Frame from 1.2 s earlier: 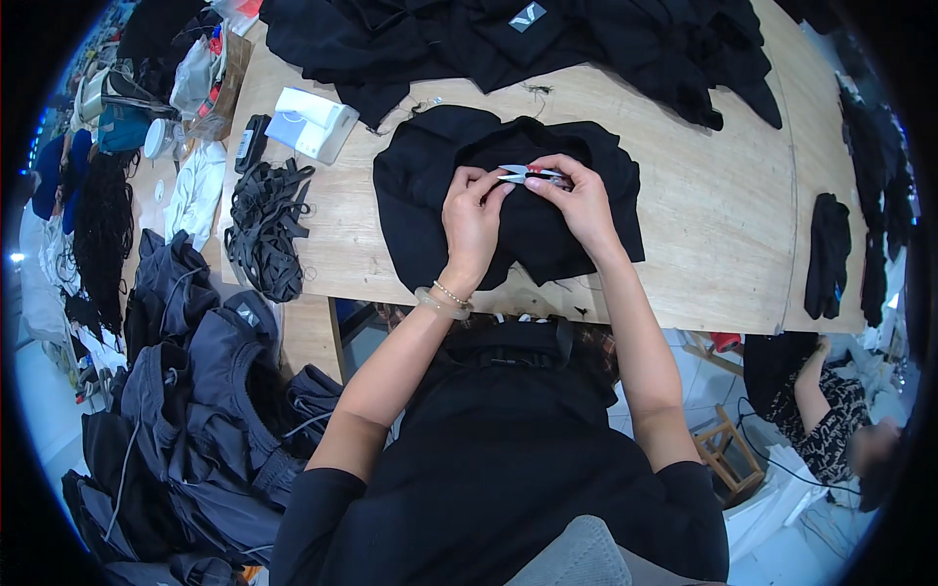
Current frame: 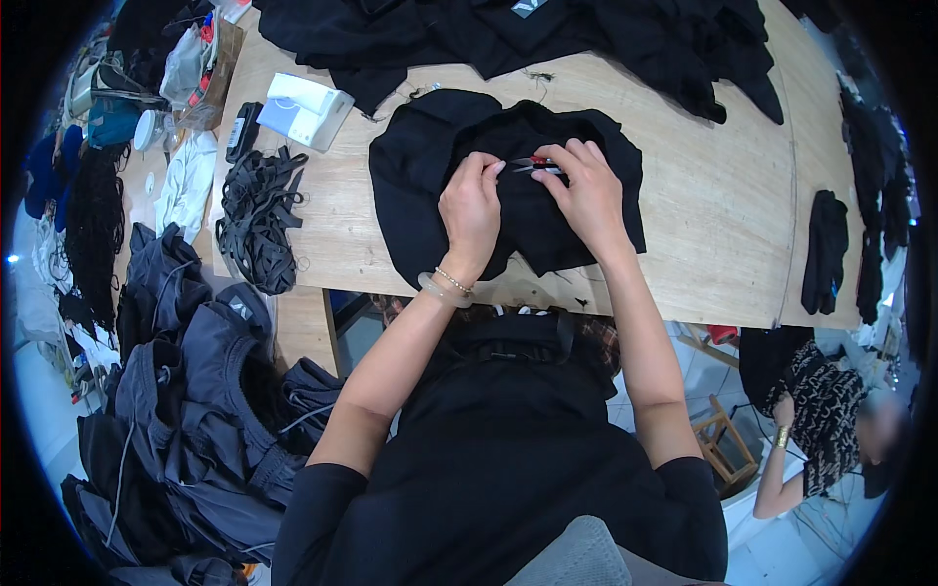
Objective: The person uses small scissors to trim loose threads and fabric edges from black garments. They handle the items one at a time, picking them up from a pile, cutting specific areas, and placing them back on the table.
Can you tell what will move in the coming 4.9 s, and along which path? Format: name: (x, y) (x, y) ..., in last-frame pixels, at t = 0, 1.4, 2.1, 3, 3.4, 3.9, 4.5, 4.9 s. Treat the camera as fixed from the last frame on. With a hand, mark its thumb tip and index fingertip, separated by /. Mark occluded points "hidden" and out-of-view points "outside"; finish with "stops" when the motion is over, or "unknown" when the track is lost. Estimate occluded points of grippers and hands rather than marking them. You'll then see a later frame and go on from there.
small red and black thread snips: (539, 164) (580, 138) (584, 138) (541, 158) (547, 153) (582, 145) (556, 171) (544, 171)
left hand: (493, 162)/(492, 165) (512, 150)/(507, 157) (510, 169)/(501, 167) (489, 156)/(489, 158) (497, 169)/(492, 172) (532, 192)/(514, 182) (512, 195)/(503, 171) (513, 194)/(503, 175)
right hand: (539, 174)/(544, 159) (583, 148)/(573, 151) (589, 147)/(577, 151) (546, 166)/(552, 155) (545, 161)/(554, 152) (578, 157)/(587, 139) (554, 186)/(563, 164) (544, 184)/(553, 164)

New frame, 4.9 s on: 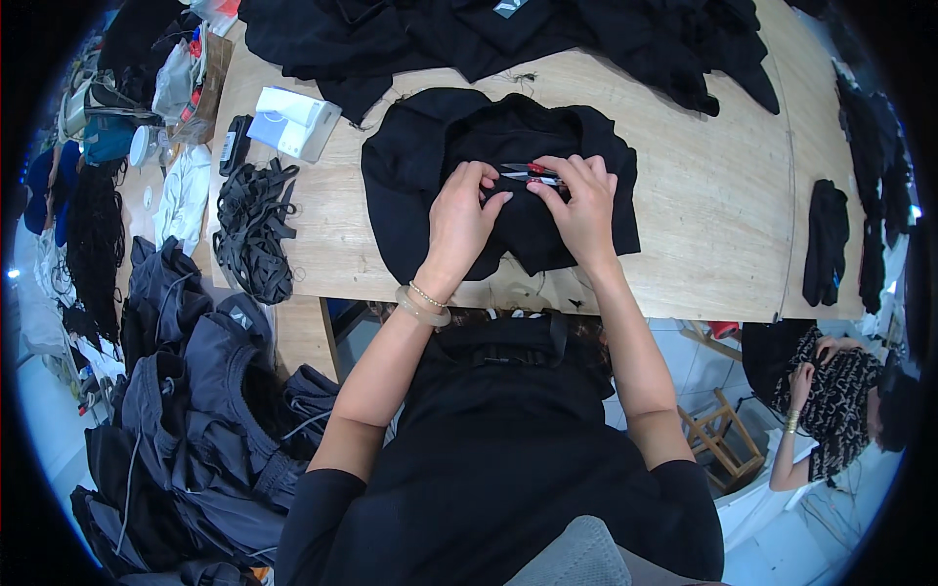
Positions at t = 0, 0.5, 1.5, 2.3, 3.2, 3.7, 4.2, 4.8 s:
small red and black thread snips: (533, 173) (536, 163) (554, 153) (532, 158) (546, 141) (543, 149) (523, 155) (559, 146)
left hand: (504, 196)/(493, 178) (511, 182)/(496, 171) (509, 198)/(494, 200) (502, 182)/(495, 173) (492, 166)/(488, 160) (495, 165)/(494, 158) (494, 163)/(493, 157) (534, 280)/(522, 275)
right hand: (534, 185)/(543, 165) (532, 174)/(540, 159) (551, 165)/(561, 147) (534, 169)/(540, 146) (545, 153)/(552, 133) (542, 160)/(547, 145) (525, 161)/(530, 149) (555, 155)/(561, 138)

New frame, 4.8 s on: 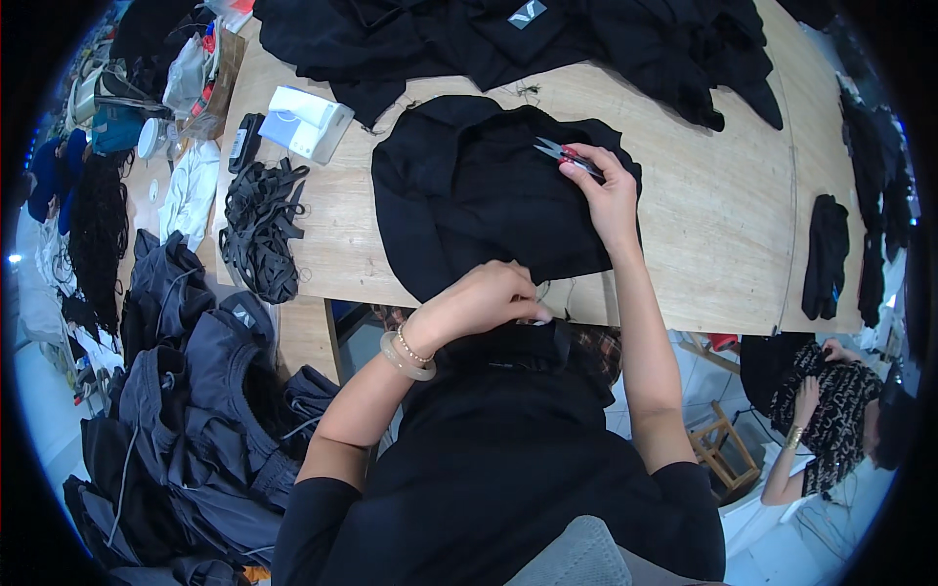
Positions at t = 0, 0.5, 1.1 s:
left hand: (540, 288)/(528, 283) (504, 145)/(496, 148) (509, 170)/(514, 164)

